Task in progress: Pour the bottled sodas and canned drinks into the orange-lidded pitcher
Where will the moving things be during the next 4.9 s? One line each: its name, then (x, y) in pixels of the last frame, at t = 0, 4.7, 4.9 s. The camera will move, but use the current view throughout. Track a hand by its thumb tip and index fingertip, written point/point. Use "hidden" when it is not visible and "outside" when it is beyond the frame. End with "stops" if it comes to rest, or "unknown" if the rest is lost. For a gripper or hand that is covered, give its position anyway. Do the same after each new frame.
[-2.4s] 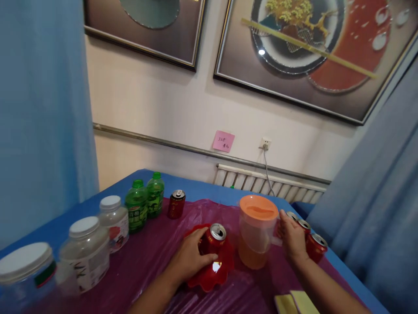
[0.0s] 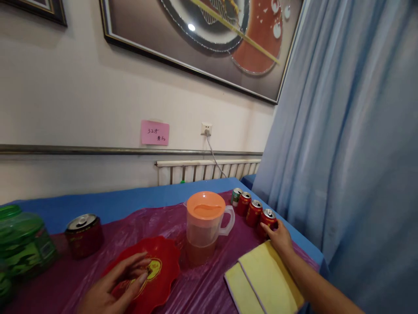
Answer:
red drink can with silver top: (267, 223) (269, 233) (269, 233)
red drink can with black rim: (85, 236) (125, 269) (121, 276)
right hand: (263, 222)/(269, 221) (186, 313)/outside (197, 304)/outside

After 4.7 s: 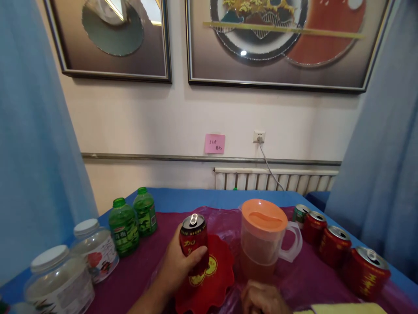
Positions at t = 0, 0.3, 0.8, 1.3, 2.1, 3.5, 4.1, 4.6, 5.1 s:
red drink can with black rim: (194, 242) (191, 247) (193, 255) (191, 254) (196, 255) (197, 249) (196, 244) (198, 247) (200, 253)
left hand: (204, 243)/(195, 222) (195, 240)/(194, 225) (197, 244)/(197, 230) (194, 242)/(201, 239) (196, 253)/(201, 237) (201, 255)/(196, 231) (199, 248)/(194, 225) (199, 253)/(195, 229) (202, 263)/(198, 234)
right hand: outside (253, 313)/outside outside outside unknown

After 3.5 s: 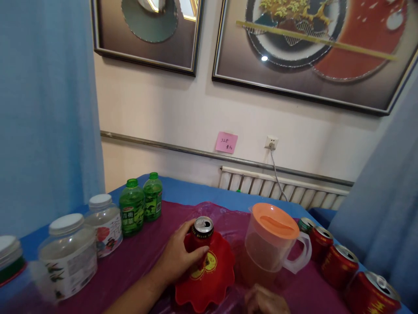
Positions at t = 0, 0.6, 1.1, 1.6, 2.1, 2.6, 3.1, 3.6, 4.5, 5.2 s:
red drink can with black rim: (201, 241) (200, 236) (201, 239) (203, 245) (204, 250) (205, 252) stops
clear pitcher with orange lid: (269, 247) (269, 247) (266, 245) (262, 242) (256, 238) (251, 241) stops
left hand: (205, 247)/(202, 223) (203, 241)/(199, 217) (203, 245)/(200, 221) (204, 255)/(202, 227) (204, 265)/(206, 232) (207, 270)/(207, 237) (208, 272)/(207, 239) stops

